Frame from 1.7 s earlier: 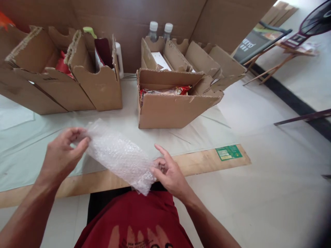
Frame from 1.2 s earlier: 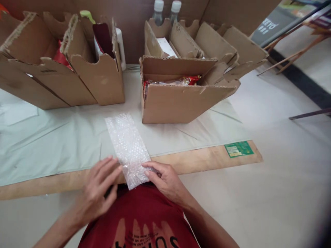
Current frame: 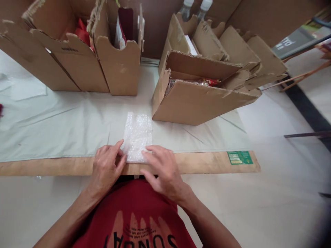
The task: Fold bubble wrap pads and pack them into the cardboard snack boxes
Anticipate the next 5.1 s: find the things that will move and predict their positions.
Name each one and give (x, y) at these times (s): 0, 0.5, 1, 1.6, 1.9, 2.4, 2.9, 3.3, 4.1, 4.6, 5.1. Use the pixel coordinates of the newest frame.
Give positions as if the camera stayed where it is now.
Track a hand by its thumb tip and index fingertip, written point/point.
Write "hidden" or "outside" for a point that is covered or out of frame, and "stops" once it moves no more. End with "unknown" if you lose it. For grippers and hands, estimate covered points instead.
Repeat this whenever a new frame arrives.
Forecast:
bubble wrap pad: (138, 138) (136, 138) (137, 138) (136, 139) (137, 149) (152, 155) (190, 160) outside (214, 106) (214, 106) (192, 115)
cardboard box with rice cracker bag: (199, 94) (199, 94) (199, 94) (199, 94) (199, 94) (199, 94) (199, 94) (196, 97) (199, 90) (197, 97) (163, 102)
left hand: (123, 153)/(125, 142) (124, 153)/(129, 144) (128, 153)/(130, 144) (127, 144)/(125, 135) (136, 152)/(135, 142) (151, 161)/(149, 152) (166, 129)/(180, 107) (178, 109)/(188, 107) unknown
right hand: (143, 163)/(140, 149) (143, 149)/(138, 145) (142, 152)/(135, 149) (140, 149)/(137, 144) (144, 148)/(140, 145) (159, 153)/(159, 148) (206, 156)/(203, 151) outside (257, 90)/(252, 86) (214, 118)/(211, 112) (190, 135)/(190, 130)

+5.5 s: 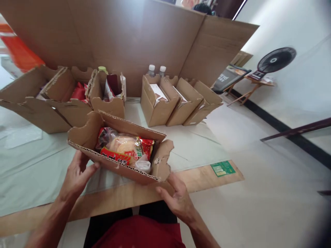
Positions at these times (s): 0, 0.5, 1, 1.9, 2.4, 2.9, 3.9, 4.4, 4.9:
bubble wrap pad: (143, 165) (141, 170) (141, 155) (131, 116) hidden hidden hidden hidden hidden
cardboard box with rice cracker bag: (122, 150) (131, 149) (144, 137) (132, 111) (134, 91) stops
cardboard box with maroon and white pouch: (108, 95) (108, 95) (108, 95) (108, 95) (108, 95) (108, 95) (100, 125) (108, 147) (115, 166)
left hand: (100, 160)/(94, 149) (130, 184)/(118, 163) (140, 168)/(136, 152) (130, 135)/(125, 132) (134, 137)/(123, 122) (140, 156)/(144, 146) (100, 186)/(90, 173) unknown

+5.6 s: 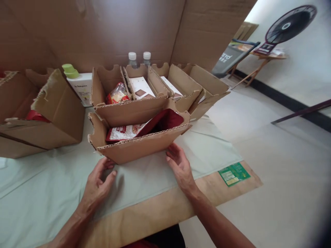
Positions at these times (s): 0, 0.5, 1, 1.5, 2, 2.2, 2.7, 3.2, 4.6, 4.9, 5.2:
bubble wrap pad: outside outside outside outside (20, 193) (80, 189) (95, 201) (91, 194) (87, 200) (83, 210) (91, 225)
left hand: (115, 171)/(110, 160) (109, 204)/(113, 186) (48, 244)/(59, 228) (33, 223)/(40, 209) outside/(15, 206) (27, 212)/(38, 189) (77, 197)/(74, 181) (85, 218)/(85, 200) (71, 209)/(71, 196) (63, 240)/(68, 217) (78, 234)/(83, 215)
right hand: (167, 155)/(170, 143) (157, 181)/(154, 168) (80, 213)/(74, 214) outside (63, 182)/(55, 184) (116, 188)/(104, 191) (116, 227)/(108, 229) (110, 221)/(100, 212) (96, 213)/(90, 204) (93, 210)/(88, 207) (96, 235)/(92, 220)

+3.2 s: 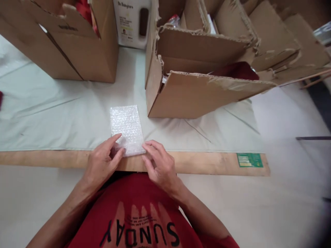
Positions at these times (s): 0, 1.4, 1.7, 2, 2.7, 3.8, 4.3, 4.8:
cardboard box with maroon and white pouch: (202, 79) (202, 79) (202, 79) (202, 79) (202, 79) (202, 79) (201, 91) (222, 111)
bubble wrap pad: (127, 131) (123, 135) (120, 140) (128, 152) (324, 35) (206, 87) (209, 100) (227, 126)
left hand: (122, 146)/(121, 134) (113, 136)/(111, 127) (111, 152)/(110, 141) (121, 153)/(120, 144) (145, 124)/(149, 115) (140, 122)/(140, 114) (172, 118)/(160, 96) (171, 135)/(159, 114)
right hand: (145, 154)/(139, 145) (131, 146)/(126, 138) (132, 143)/(127, 139) (136, 158)/(133, 148) outside/(308, 53) outside (220, 118)/(215, 109) (236, 139)/(230, 127)

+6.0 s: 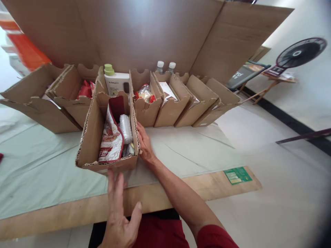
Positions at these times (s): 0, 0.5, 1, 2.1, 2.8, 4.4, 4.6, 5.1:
cardboard box with maroon and white pouch: (110, 134) (115, 134) (121, 124) (115, 86) stops
bubble wrap pad: (126, 129) (128, 128) (129, 120) (124, 91) stops
cardboard box with red snack bags: (79, 95) (79, 95) (79, 95) (79, 95) (44, 142) (150, 123) (151, 123) (154, 124)
bubble wrap pad: hidden hidden hidden hidden (6, 113) (6, 113) (6, 113) (26, 113)
left hand: (136, 199)/(122, 175) (110, 170)/(97, 151) (115, 150)/(107, 138) (108, 156)/(110, 151) (62, 183)/(52, 174) (44, 155)/(49, 147) (19, 133)/(22, 129) (18, 95)/(15, 95)

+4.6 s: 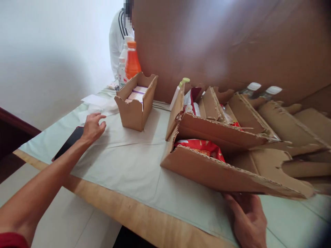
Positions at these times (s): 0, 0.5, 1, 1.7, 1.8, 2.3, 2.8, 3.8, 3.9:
cardboard box with red snack bags: (225, 158) (227, 161) (223, 157) (209, 157) stops
bubble wrap pad: (108, 105) (111, 106) (87, 117) (180, 246) outside outside outside outside outside
left hand: (105, 121)/(107, 118) (112, 93)/(110, 92) (82, 122)/(85, 121) outside outside outside (171, 228)/(162, 221) outside outside
right hand: (223, 191)/(233, 188) (222, 190)/(233, 188) (225, 190)/(231, 185) (179, 206)/(177, 189) (172, 194)/(171, 177) (191, 200)/(184, 194) (231, 218)/(213, 189) (243, 219)/(240, 207) outside/(257, 235)

